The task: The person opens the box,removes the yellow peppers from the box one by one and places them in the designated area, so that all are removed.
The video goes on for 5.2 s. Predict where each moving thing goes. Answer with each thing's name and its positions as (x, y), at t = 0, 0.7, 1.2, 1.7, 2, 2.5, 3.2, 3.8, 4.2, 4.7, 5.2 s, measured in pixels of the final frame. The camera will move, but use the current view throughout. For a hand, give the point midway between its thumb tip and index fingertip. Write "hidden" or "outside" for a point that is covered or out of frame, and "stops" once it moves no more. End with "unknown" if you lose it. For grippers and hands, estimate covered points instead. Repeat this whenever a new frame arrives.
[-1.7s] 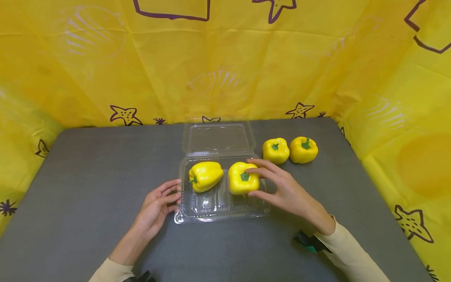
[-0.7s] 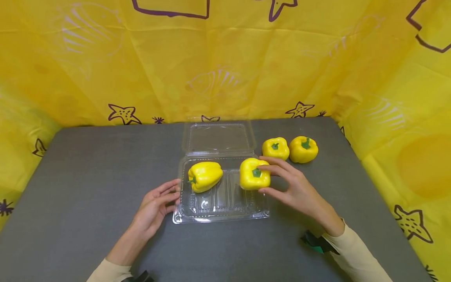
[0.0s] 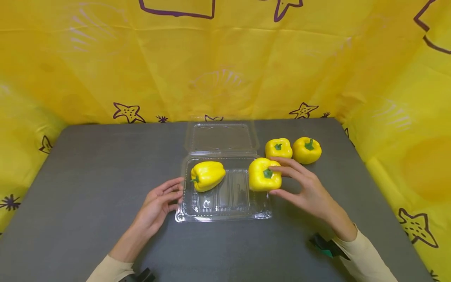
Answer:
small yellow bell pepper: (264, 175) (280, 170) (290, 171) (287, 179) (283, 186) stops
right hand: (267, 184) (282, 181) (295, 179) (289, 185) (285, 191) (285, 190) (288, 189) (288, 189) (287, 183) (277, 180) (267, 180)

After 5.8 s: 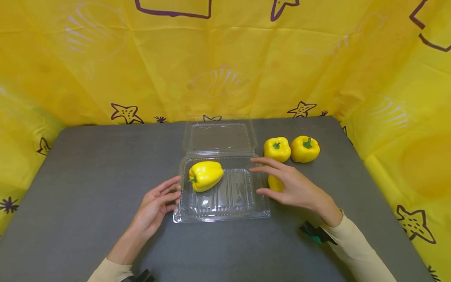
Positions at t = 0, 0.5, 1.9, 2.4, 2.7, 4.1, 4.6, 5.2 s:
right hand: (252, 184) (243, 179) (214, 178) (209, 177) (202, 172) (198, 180) stops

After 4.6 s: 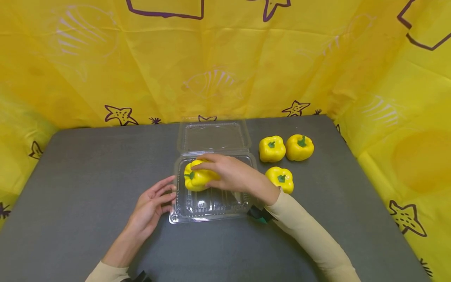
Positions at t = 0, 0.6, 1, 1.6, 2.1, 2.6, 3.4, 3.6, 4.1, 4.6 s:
long yellow bell pepper: (200, 175) (198, 174) (202, 174) (207, 173) (212, 171) (221, 169) (227, 170) (230, 167) (236, 169) (242, 168)
right hand: (195, 179) (195, 179) (200, 179) (208, 178) (214, 176) (224, 174) (231, 175) (235, 173) (241, 175) (248, 175)

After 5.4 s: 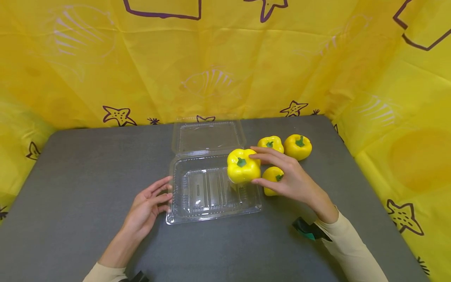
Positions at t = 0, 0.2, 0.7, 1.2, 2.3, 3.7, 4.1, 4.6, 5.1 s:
long yellow bell pepper: (244, 165) (246, 164) (254, 160) (261, 157) (276, 161) (295, 162) (300, 163) (306, 165) (312, 169)
right hand: (250, 173) (253, 172) (263, 167) (271, 163) (287, 164) (307, 166) (313, 168) (319, 171) (325, 175)

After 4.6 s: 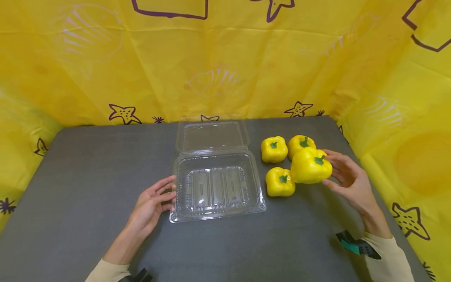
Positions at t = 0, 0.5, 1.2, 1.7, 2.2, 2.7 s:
long yellow bell pepper: (311, 166) (316, 170) (314, 174) (312, 177) (313, 178) hidden
right hand: (324, 172) (330, 176) (327, 181) (323, 183) (322, 184) unknown

